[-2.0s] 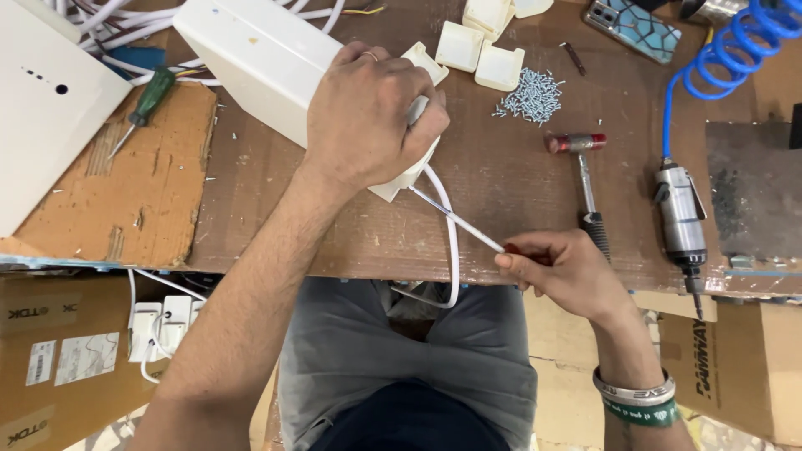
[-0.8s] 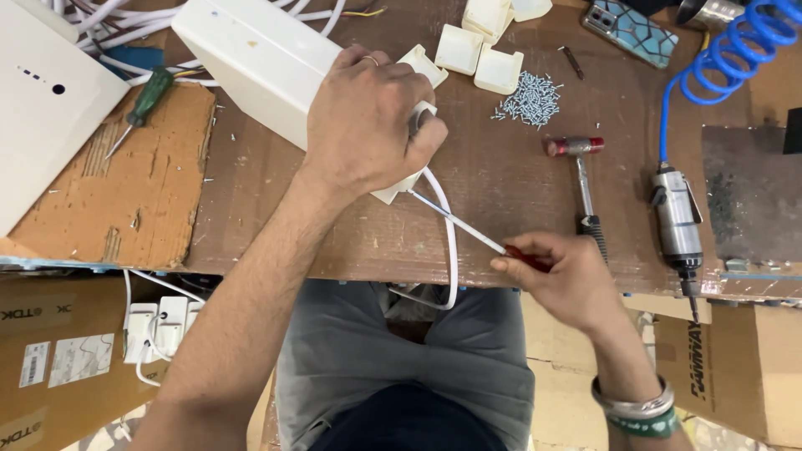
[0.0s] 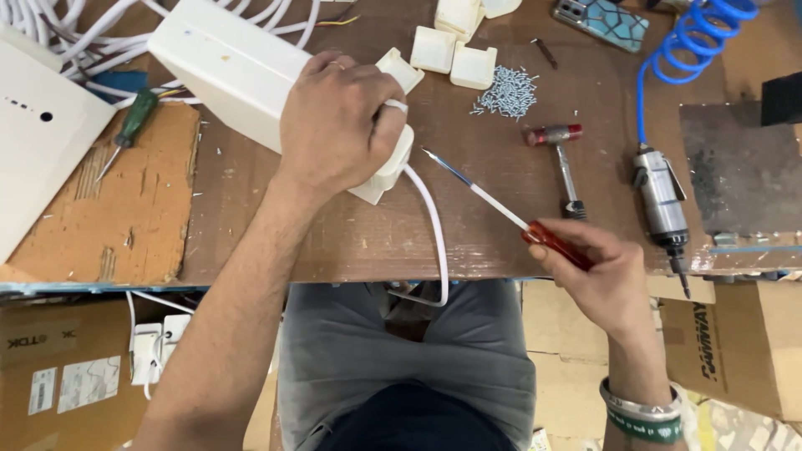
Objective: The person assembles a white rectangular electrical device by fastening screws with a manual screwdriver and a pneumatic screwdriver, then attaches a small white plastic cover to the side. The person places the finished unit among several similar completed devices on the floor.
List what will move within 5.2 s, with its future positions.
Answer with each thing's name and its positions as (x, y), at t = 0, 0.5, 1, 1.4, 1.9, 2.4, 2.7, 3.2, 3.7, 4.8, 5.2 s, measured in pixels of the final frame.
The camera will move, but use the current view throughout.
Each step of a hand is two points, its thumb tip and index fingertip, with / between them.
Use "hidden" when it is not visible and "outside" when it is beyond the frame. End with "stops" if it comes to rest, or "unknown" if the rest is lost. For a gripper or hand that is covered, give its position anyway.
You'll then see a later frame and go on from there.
white rectangular device with cable: (276, 95) (273, 98) (266, 92) (267, 95) (267, 97) (264, 98) (266, 103) (259, 104) (266, 99) (280, 93) (253, 136)
red-handled screwdriver: (511, 217) (505, 197) (503, 196) (501, 194) (504, 189) (504, 192) (507, 183) (590, 193) (592, 201) stops
left hand: (388, 107)/(389, 114) (386, 109)/(384, 117) (389, 118)/(384, 119) (387, 119)/(384, 118) (386, 116)/(384, 114) (386, 113)/(383, 113) (378, 108)/(381, 112) (371, 107)/(382, 102) (371, 109)/(382, 102) (289, 211)/(287, 169) (247, 226)/(287, 207)
right hand: (534, 257)/(538, 223) (529, 232)/(533, 198) (534, 205)/(527, 224) (516, 220)/(526, 201) (519, 210)/(534, 187) (519, 200)/(517, 210) (535, 200)/(530, 206) (560, 203)/(585, 175) (396, 154)/(399, 149) (386, 185)/(403, 216) (331, 245)/(333, 259)

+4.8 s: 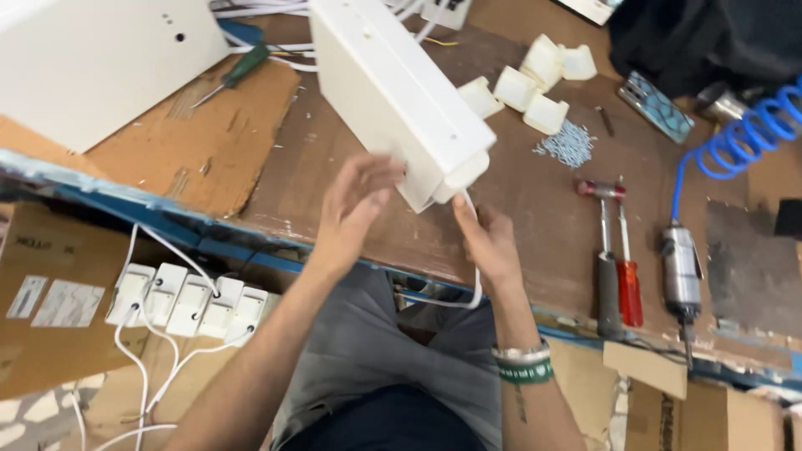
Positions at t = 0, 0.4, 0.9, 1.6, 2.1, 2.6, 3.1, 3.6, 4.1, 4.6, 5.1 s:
white rectangular device with cable: (395, 94) (373, 120) (357, 154) (88, 388) (125, 438) (181, 437) outside outside outside (51, 450) outside
left hand: (385, 192)/(390, 156) (340, 194)/(359, 193) (302, 206)/(353, 187) (86, 441)/(147, 384) outside/(185, 435) (220, 448)/(216, 447) outside outside outside outside outside
right hand: (458, 198)/(461, 230) (417, 230)/(408, 245) (391, 316)/(377, 276) outside/(252, 448) outside outside (250, 439)/(242, 422) (252, 437)/(246, 419) (254, 431)/(248, 411) (251, 428)/(245, 411) (256, 417)/(249, 399)

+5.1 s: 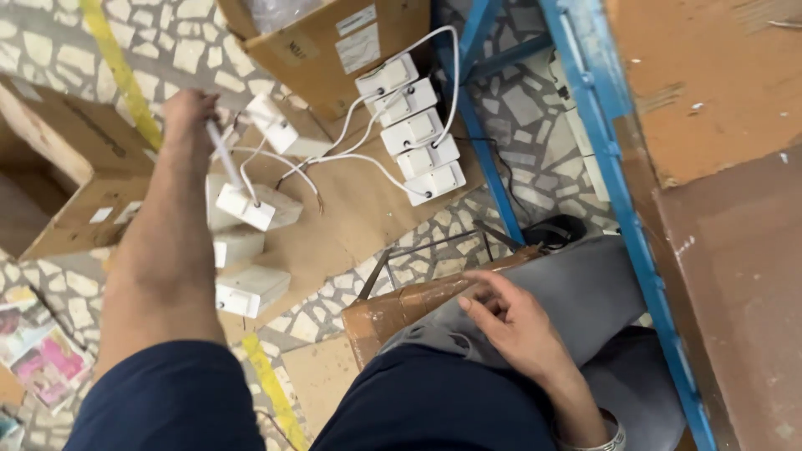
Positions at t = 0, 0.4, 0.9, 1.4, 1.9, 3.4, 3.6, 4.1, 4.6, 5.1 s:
white rectangular device with cable: (286, 128) (278, 137) (276, 115) (278, 113) (280, 122) (298, 124) (294, 146) (318, 185) (325, 243) (302, 237)
left hand: (196, 88)/(214, 89) (157, 66)/(175, 75) (164, 69)/(173, 80) (134, 45)/(150, 49) (121, 53)/(131, 45) (209, 106)/(225, 107) (175, 91)/(192, 92) (190, 164)/(201, 181) (191, 222)/(200, 236) (190, 237)/(195, 250)
right hand: (464, 307)/(462, 278) (458, 308)/(458, 278) (461, 305)/(462, 276) (465, 304)/(466, 275) (469, 304)/(468, 276) (477, 298)/(473, 269) (473, 297)/(469, 270) (480, 294)/(475, 267) (478, 290)/(476, 265) (484, 291)/(482, 267)

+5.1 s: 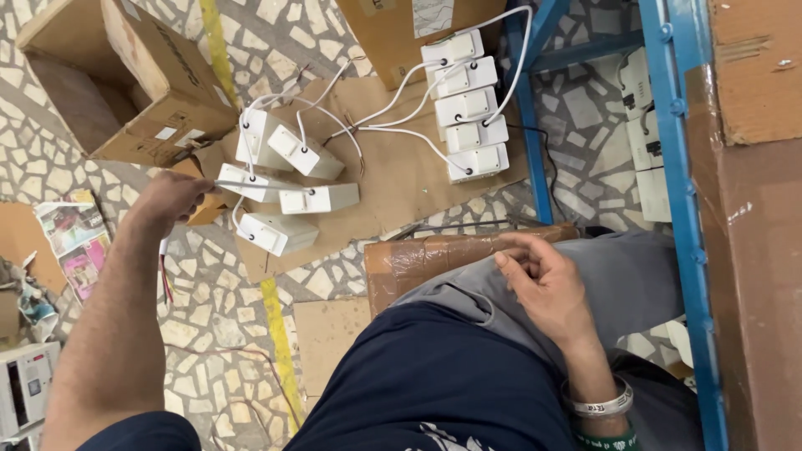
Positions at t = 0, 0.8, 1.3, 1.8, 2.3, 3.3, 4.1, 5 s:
small white plastic cover: hidden hidden hidden outside outside outside outside (681, 448)
left hand: (209, 181)/(211, 196) (239, 91)/(254, 81) (483, 71)/(491, 51) (785, 324)/(786, 322) outside (759, 331)/(769, 326) (771, 350)/(792, 351) outside
right hand: (498, 262)/(498, 239) (528, 257)/(531, 241) unknown

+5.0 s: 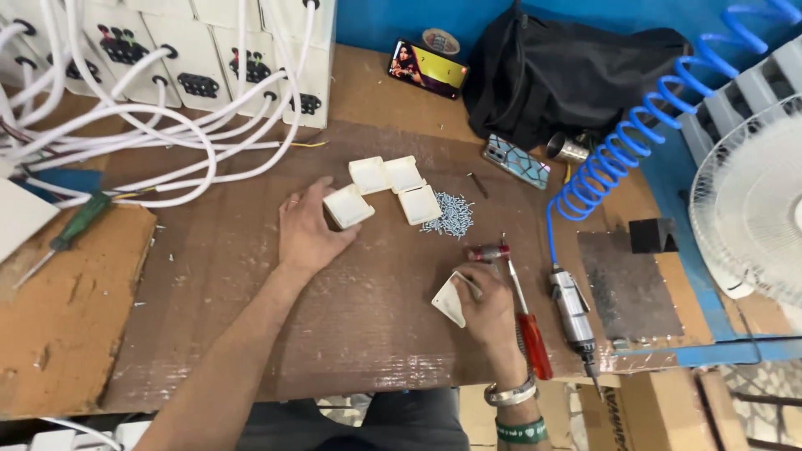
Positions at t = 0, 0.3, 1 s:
small white plastic cover: (347, 205) (360, 224) (368, 251)
small white plastic cover: (452, 299) (453, 285) (458, 266)
left hand: (357, 232)/(331, 180) (366, 253)/(346, 192) (368, 293)/(343, 228)
right hand: (454, 281)/(454, 273) (462, 269)/(466, 254) (434, 257)/(447, 238)

